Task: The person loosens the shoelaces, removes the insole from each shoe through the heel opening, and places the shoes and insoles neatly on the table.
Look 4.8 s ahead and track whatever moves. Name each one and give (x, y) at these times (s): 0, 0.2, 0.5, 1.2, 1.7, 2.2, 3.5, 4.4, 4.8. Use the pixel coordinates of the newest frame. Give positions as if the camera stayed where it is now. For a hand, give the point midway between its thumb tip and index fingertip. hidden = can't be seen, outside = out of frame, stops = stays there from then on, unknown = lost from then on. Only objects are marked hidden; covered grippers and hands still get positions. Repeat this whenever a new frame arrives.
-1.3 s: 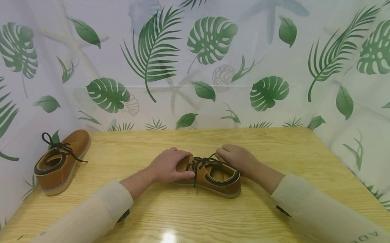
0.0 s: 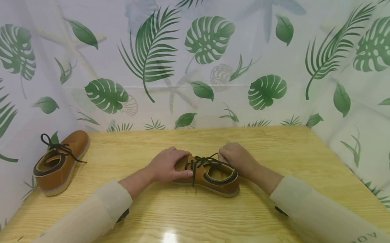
right hand: (227, 154) (227, 154) (228, 154) (229, 155) (231, 155) stops

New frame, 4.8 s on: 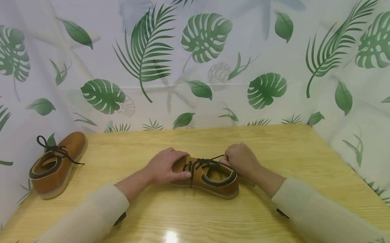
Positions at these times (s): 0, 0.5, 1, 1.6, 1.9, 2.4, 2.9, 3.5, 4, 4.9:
right hand: (232, 156) (233, 157) (232, 157) (232, 157) (222, 148) (219, 155) (221, 154) (222, 153) (225, 154) (227, 155)

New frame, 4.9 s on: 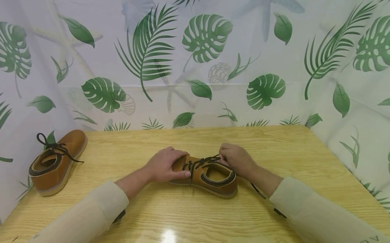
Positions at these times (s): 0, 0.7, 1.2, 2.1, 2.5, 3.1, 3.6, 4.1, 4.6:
black shoelace: (207, 160) (206, 160) (204, 162) (199, 163) (199, 159) (199, 166) (191, 176) (188, 174) (192, 162)
right hand: (226, 155) (230, 156) (221, 145) (206, 157) (207, 152) (209, 159) (203, 160) (202, 158) (202, 155)

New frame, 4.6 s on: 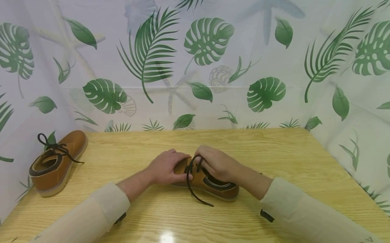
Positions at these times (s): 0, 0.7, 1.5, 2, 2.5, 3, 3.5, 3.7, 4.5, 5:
black shoelace: (192, 164) (199, 155) (206, 150) (209, 149) (216, 147) (220, 145) (222, 144) (224, 143) (231, 141) (234, 139)
right hand: (202, 157) (210, 150) (215, 144) (218, 138) (223, 133) (228, 133) (233, 131) (235, 131) (244, 125) (248, 124)

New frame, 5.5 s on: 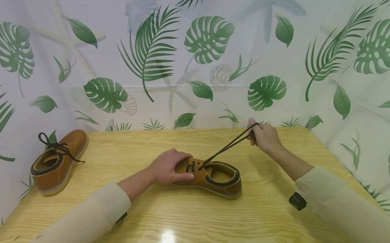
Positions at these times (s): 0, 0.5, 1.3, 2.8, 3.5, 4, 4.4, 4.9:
black shoelace: (233, 142) (239, 147) (235, 161) (208, 156) stops
right hand: (251, 129) (261, 130) (268, 148) (232, 149) (223, 166) (222, 174) stops

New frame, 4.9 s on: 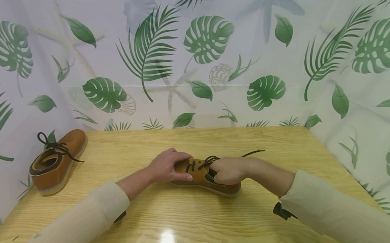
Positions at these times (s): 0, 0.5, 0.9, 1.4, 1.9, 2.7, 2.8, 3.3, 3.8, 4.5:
right hand: (223, 174) (223, 172) (223, 172) (221, 171) (222, 168) (220, 161) (220, 160) (220, 157) (225, 153) (221, 176)

